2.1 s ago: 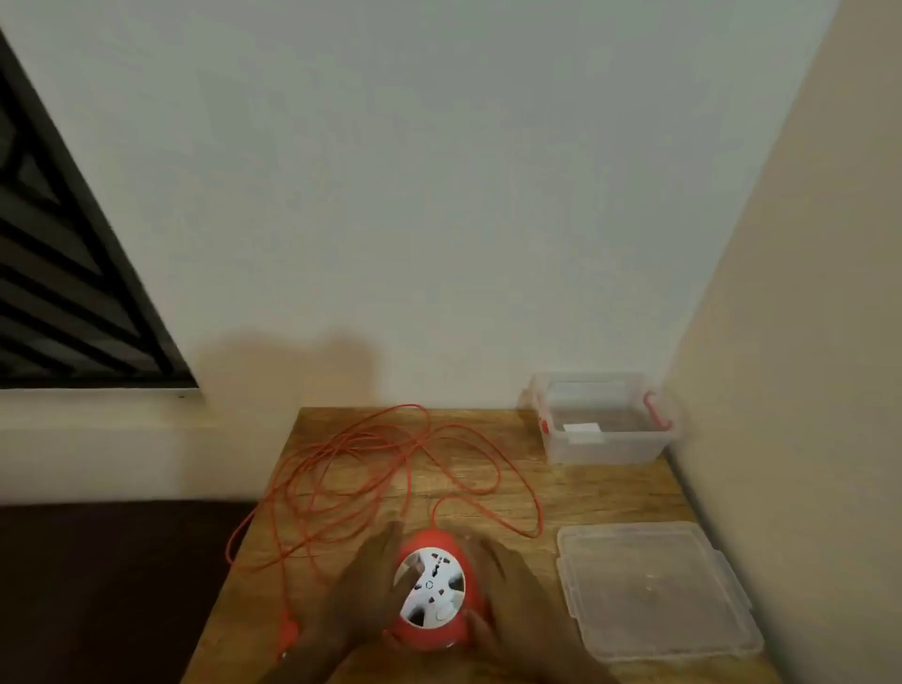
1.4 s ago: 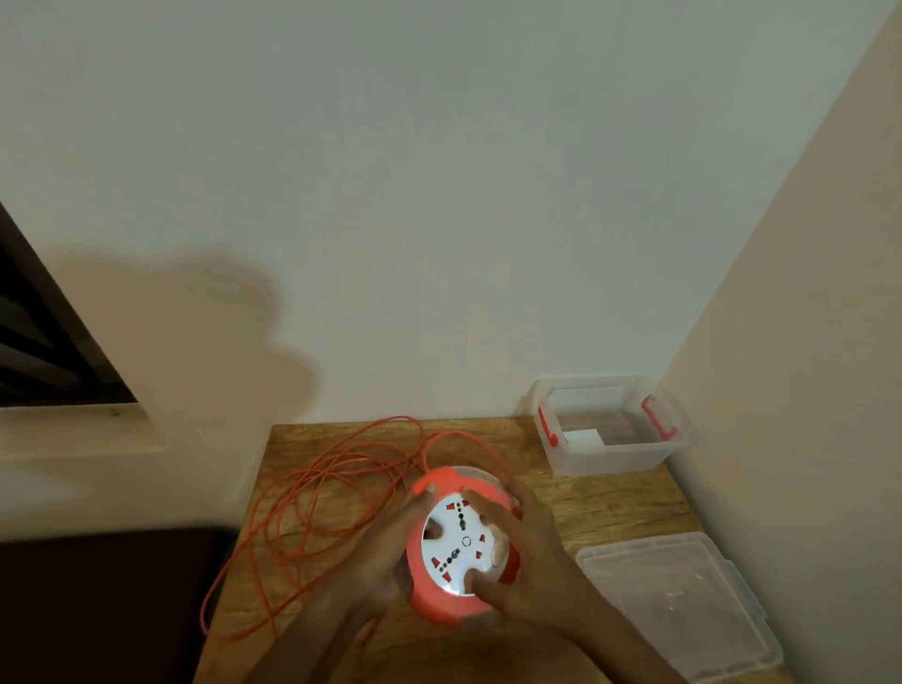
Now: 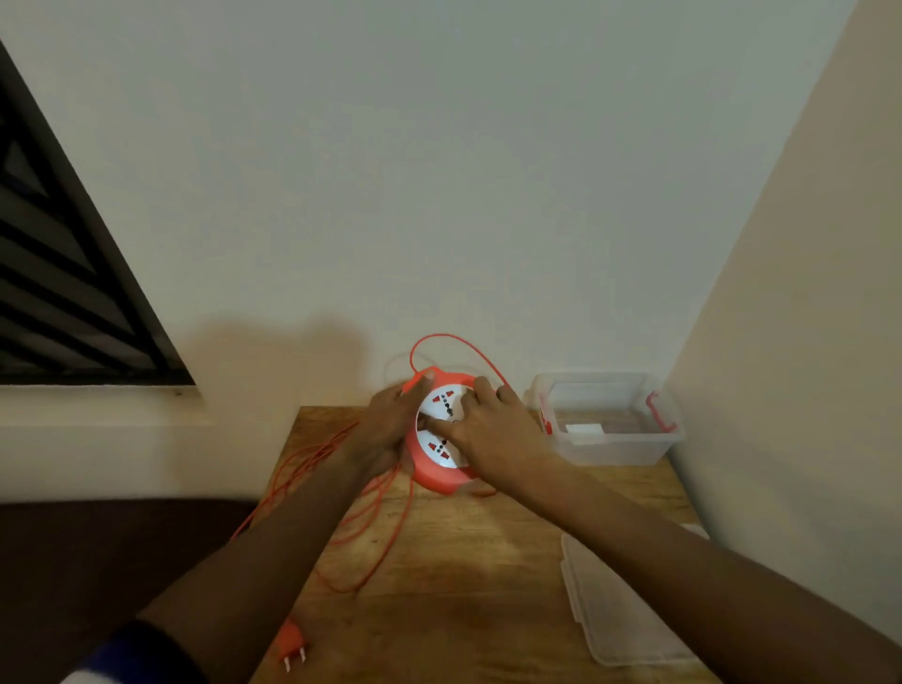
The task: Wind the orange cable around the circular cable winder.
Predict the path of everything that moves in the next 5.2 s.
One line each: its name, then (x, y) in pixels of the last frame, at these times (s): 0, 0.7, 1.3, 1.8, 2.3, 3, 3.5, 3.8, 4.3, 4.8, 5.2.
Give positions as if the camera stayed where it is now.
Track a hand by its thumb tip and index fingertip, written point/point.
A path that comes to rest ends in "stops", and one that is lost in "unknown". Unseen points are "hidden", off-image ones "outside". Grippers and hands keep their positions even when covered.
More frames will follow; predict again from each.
round orange and white cable winder: (450, 429) (476, 466) (452, 457) (447, 459) (446, 438) (445, 432) (447, 422) (445, 426) (443, 436) (451, 427) (451, 427)
long orange cable with plug: (359, 508) (327, 487) (316, 479) (308, 478) (305, 476) (301, 476) (355, 514) (357, 517) (360, 517) (377, 511) (377, 508)
left hand: (435, 374)/(442, 388) (447, 415)/(459, 434) (428, 399)/(442, 419) (429, 403)/(444, 420) (413, 383)/(435, 398) (417, 377)/(437, 386) (419, 362)/(439, 383) (423, 367)/(442, 388) (428, 374)/(439, 394) (425, 367)/(444, 384) (428, 364)/(443, 378)
right hand: (453, 448)/(425, 405) (461, 472)/(486, 426) (489, 493)/(437, 452) (443, 488)/(427, 428) (459, 465)/(454, 430) (434, 449)/(441, 404) (458, 439)/(446, 406) (469, 457)/(427, 431) (450, 471)/(438, 415) (454, 440)/(455, 420) (463, 440)/(421, 403)

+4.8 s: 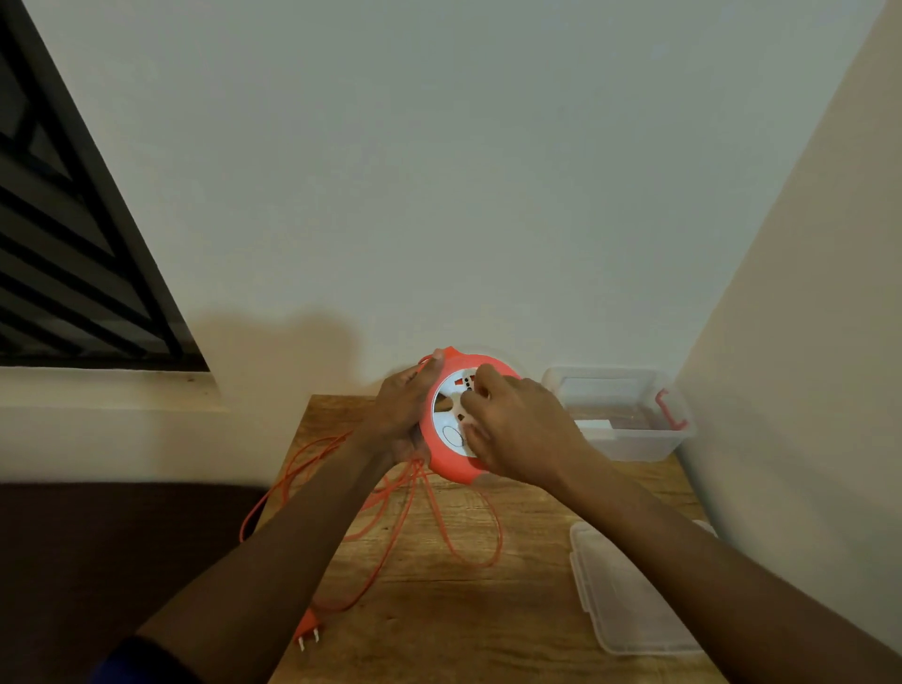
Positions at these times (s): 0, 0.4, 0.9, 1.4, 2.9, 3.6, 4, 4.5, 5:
round orange and white cable winder: (469, 413) (469, 413) (477, 403) (470, 400) (485, 377) (468, 385) (477, 395) (471, 388) (474, 399)
left hand: (445, 354)/(462, 371) (448, 351)/(461, 366) (449, 344)/(463, 363) (440, 337)/(457, 352) (448, 322)/(467, 337) (441, 327)/(455, 347) (452, 335)/(466, 353) (433, 336)/(451, 351) (452, 342)/(463, 352)
right hand: (473, 425)/(473, 406) (482, 426)/(441, 389) (466, 381)/(503, 392) (484, 428)/(457, 391) (461, 380)/(491, 339) (501, 406)/(460, 375) (471, 412)/(460, 361) (471, 402)/(471, 359) (480, 419)/(439, 386)

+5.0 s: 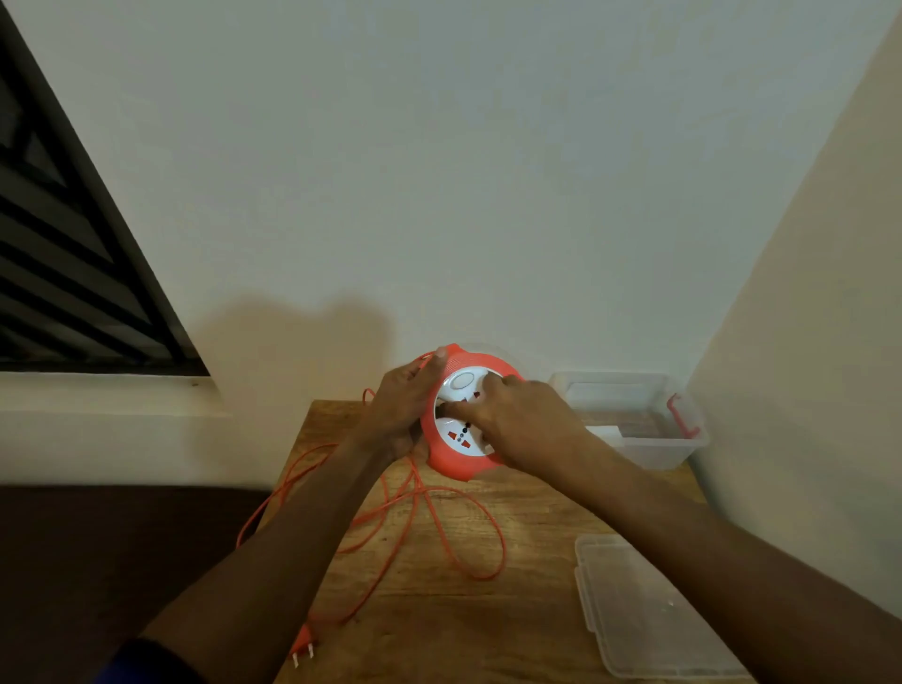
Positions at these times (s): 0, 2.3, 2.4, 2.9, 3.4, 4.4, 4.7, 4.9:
round orange and white cable winder: (471, 412) (460, 399) (464, 400) (462, 396) (450, 414) (459, 409) (462, 416) (461, 424)
left hand: (447, 352)/(461, 361) (430, 339)/(444, 354) (433, 341)/(446, 355) (432, 344)/(446, 357) (424, 359)/(436, 369) (426, 352)/(447, 363) (432, 354)/(452, 365) (435, 364)/(454, 374)
right hand: (477, 432)/(434, 398) (470, 420)/(427, 396) (465, 417)/(428, 393) (432, 398)/(466, 361) (459, 442)/(417, 410) (448, 419)/(459, 384) (476, 442)/(428, 412) (474, 448)/(426, 415)

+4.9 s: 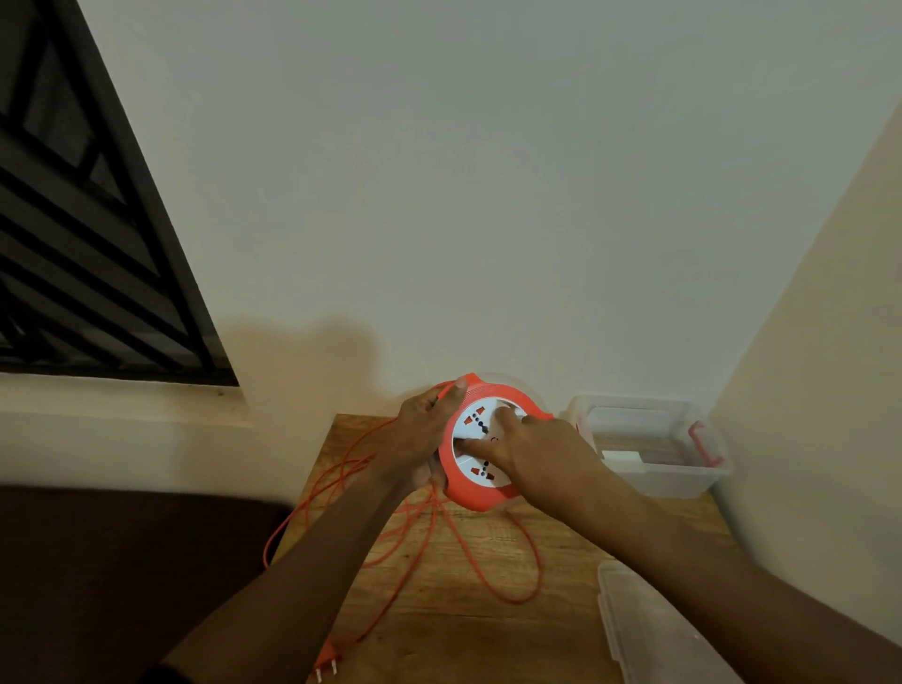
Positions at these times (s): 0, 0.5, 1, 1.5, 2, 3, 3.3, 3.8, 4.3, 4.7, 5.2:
round orange and white cable winder: (490, 441) (491, 428) (491, 429) (492, 430) (483, 428) (496, 427) (496, 412) (492, 407) (491, 419) (498, 419) (505, 406)
long orange cable with plug: (416, 516) (412, 517) (412, 511) (414, 511) (414, 513) (414, 523) (411, 525) (407, 527) (408, 525) (409, 530) (327, 496)
left hand: (466, 381)/(484, 392) (458, 371)/(477, 387) (459, 370)/(480, 384) (466, 372)/(486, 387) (452, 370)/(467, 383) (463, 366)/(479, 379) (456, 358)/(472, 368) (446, 348)/(469, 366) (453, 356)/(474, 368) (456, 357)/(477, 371) (458, 347)/(477, 359)
right hand: (503, 466)/(457, 431) (481, 424)/(490, 388) (519, 464)/(464, 436) (509, 457)/(462, 433) (477, 430)/(492, 389) (492, 459)/(473, 404) (495, 422)/(503, 385) (520, 450)/(475, 423) (513, 460)/(466, 397) (492, 446)/(475, 385) (501, 417)/(505, 382)

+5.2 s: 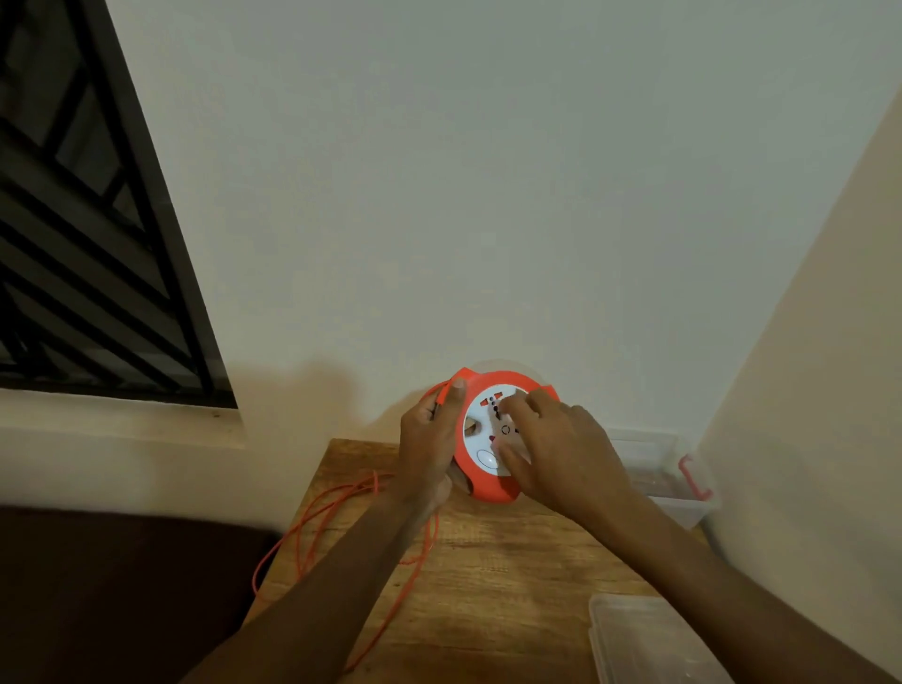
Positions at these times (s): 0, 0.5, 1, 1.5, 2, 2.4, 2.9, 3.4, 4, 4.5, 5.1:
left hand: (461, 378)/(478, 389) (465, 384)/(479, 389) (457, 388)/(471, 394) (466, 377)/(482, 383) (472, 376)/(482, 376) (464, 389)/(477, 394) (468, 388)/(475, 389) (456, 378)/(467, 387) (474, 375)/(487, 378) (479, 374)/(493, 378) (476, 370)/(485, 372)
right hand: (499, 443)/(503, 411) (477, 443)/(495, 395) (493, 449)/(506, 427) (506, 451)/(469, 414) (477, 440)/(503, 403) (518, 419)/(525, 422) (508, 479)/(470, 434) (498, 423)/(502, 405) (512, 458)/(478, 407) (506, 403)/(534, 410) (528, 449)/(489, 396)

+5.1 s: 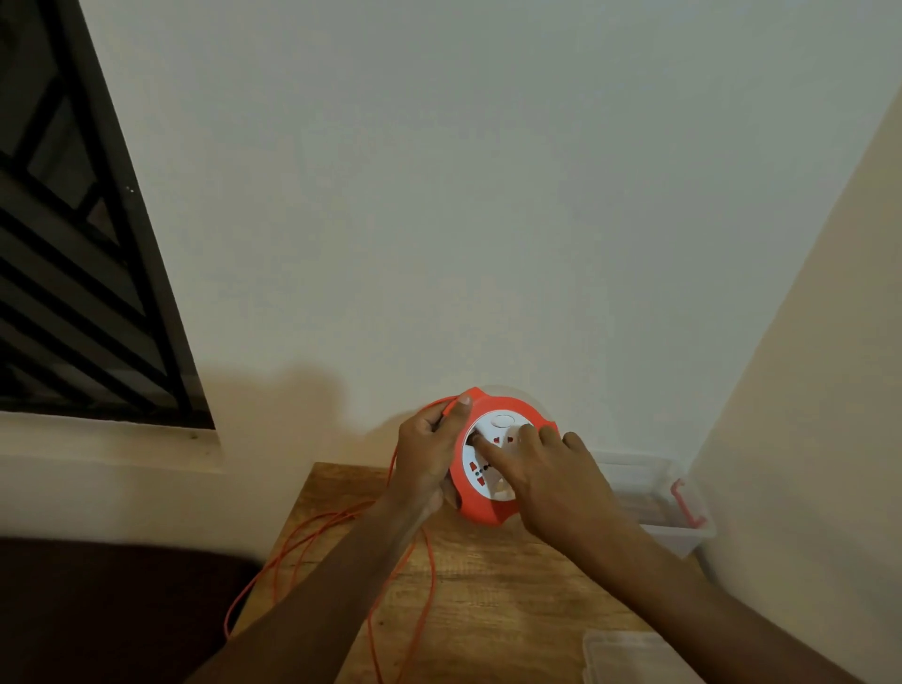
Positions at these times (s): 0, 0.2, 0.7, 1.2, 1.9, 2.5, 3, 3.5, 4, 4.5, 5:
round orange and white cable winder: (500, 454) (497, 457) (502, 449) (498, 453) (500, 450) (481, 452) (483, 469) (485, 472) (467, 445) (482, 462) (491, 470)
left hand: (464, 396)/(474, 397) (461, 397)/(472, 396) (465, 393)/(475, 393) (461, 396)/(475, 398) (467, 392)/(479, 391) (441, 394)/(459, 405) (456, 406)/(470, 413) (464, 408)/(476, 416) (425, 399)/(442, 408) (447, 405)/(461, 411) (469, 406)/(479, 408)
right hand: (517, 477)/(477, 423) (502, 491)/(475, 427) (478, 459)/(496, 421) (528, 496)/(489, 468) (482, 472)/(479, 412) (508, 486)/(493, 457) (514, 511)/(484, 494) (495, 496)/(453, 460) (457, 459)/(470, 419) (498, 494)/(460, 474) (496, 508)/(457, 454)

